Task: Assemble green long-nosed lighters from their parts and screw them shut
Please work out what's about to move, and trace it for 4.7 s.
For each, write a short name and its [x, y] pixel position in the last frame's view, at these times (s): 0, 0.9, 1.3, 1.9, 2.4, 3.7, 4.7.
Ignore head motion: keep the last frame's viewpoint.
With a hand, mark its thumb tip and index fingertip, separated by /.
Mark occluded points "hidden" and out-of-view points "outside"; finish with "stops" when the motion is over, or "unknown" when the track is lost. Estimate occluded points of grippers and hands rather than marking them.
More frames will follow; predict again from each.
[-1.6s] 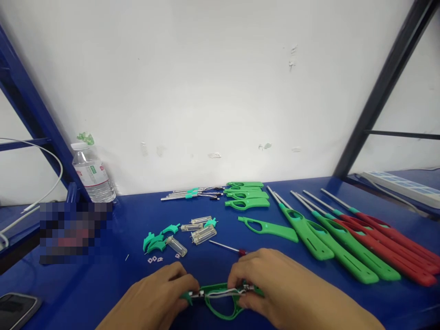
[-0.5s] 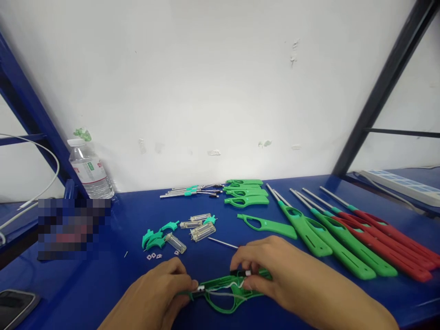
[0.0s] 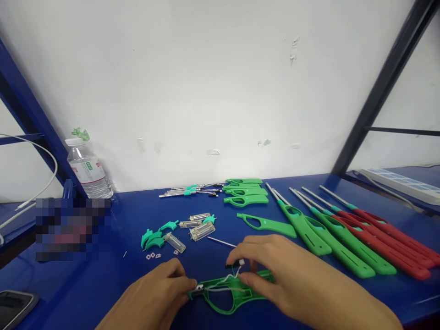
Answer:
black igniter with white wire: [234, 264] [230, 276] [232, 271] [237, 274] [235, 275] [237, 272] [234, 269]
right hand: [240, 279]/[225, 270] [237, 284]/[219, 283] [241, 273]/[227, 274] [244, 276]/[229, 277] [245, 267]/[228, 267] [239, 266]/[231, 270] [241, 267]/[237, 277]

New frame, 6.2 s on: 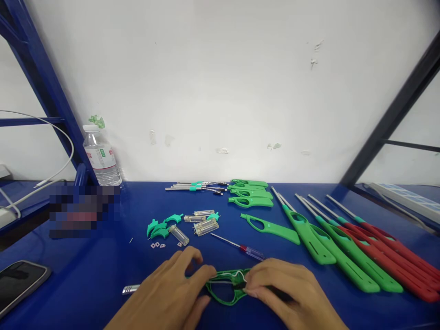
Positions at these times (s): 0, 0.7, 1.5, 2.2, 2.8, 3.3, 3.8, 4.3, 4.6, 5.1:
open green lighter shell half: [238, 284] [240, 285] [239, 285] [239, 285] [240, 286] [241, 286] [241, 287] [243, 287] [243, 288] [244, 291]
metal nozzle tube with teal collar: [133, 289] [151, 285] [168, 283] stops
teal plastic trigger: [160, 233] [160, 233] [161, 236] [161, 239] [206, 252] [227, 286] [229, 286] [231, 284] [233, 285] [235, 282]
left hand: [190, 288]/[213, 278] [204, 272]/[218, 281] [161, 241]/[172, 236] [148, 237]/[151, 252] [190, 249]/[197, 254] [204, 280]/[221, 292] [206, 278]/[222, 290] [211, 274]/[221, 287] [210, 278]/[222, 290] [212, 274]/[225, 283]
right hand: [245, 288]/[246, 297] [244, 287]/[246, 295] [243, 288]/[246, 298] [243, 289]/[245, 296] [243, 289]/[244, 296] [242, 288]/[242, 292] [243, 290]/[243, 295] [246, 287]/[245, 295] [250, 283]/[249, 296] [254, 279]/[247, 292]

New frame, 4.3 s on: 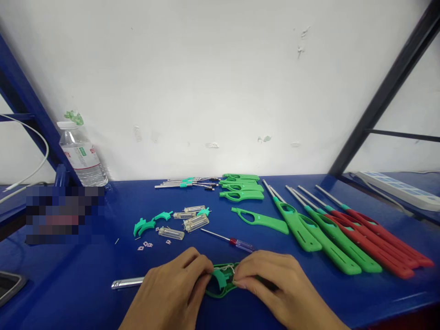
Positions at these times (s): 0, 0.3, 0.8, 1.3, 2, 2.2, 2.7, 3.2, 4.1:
left hand: [200, 269]/[211, 281] [199, 273]/[212, 284] [200, 269]/[214, 277] [195, 273]/[219, 275] [211, 281]/[219, 283] [211, 282]/[217, 286] [208, 283]/[218, 285] [208, 279]/[218, 284] [227, 263]/[227, 291]
right hand: [233, 280]/[232, 287] [238, 275]/[236, 288] [242, 271]/[234, 285] [241, 271]/[234, 284] [238, 281]/[235, 285] [238, 278]/[239, 281] [237, 281]/[240, 290] [239, 284]/[245, 300] [252, 271]/[245, 282]

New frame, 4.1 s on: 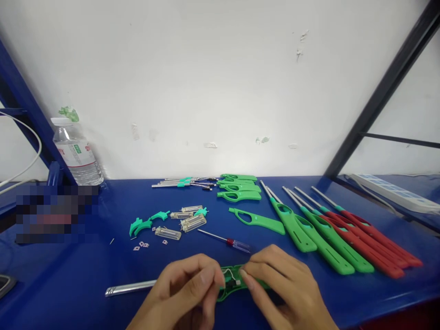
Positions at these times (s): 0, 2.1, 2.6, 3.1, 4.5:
green lighter cover half: [241, 196] [241, 196] [241, 196] [241, 196] [231, 196]

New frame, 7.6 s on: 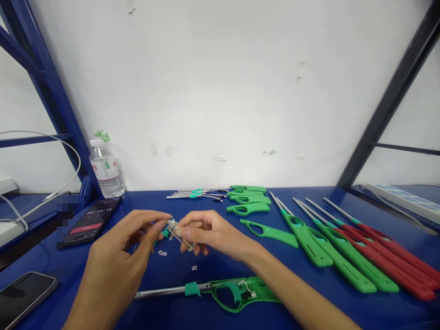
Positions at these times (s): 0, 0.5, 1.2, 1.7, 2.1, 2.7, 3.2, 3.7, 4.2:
metal nozzle tube with teal collar: [170, 291] [170, 291] [170, 291] [170, 291] [170, 291] [170, 291] [170, 291] [170, 291] [146, 294]
clear gas reservoir: [181, 236] [181, 236] [186, 221] [184, 223] [182, 223] [180, 227] [181, 234] [182, 233] [284, 239]
small white plastic clip: hidden [171, 225] [170, 223] [171, 225] [170, 223] [171, 229] [174, 229] [178, 230] [280, 230]
right hand: [171, 241]/[174, 236] [173, 237]/[164, 237] [183, 217]/[176, 229] [184, 219]/[178, 233] [183, 218]/[197, 240] [186, 224]/[207, 237] [186, 233]/[209, 243] [181, 239]/[200, 252] [257, 248]/[269, 256]

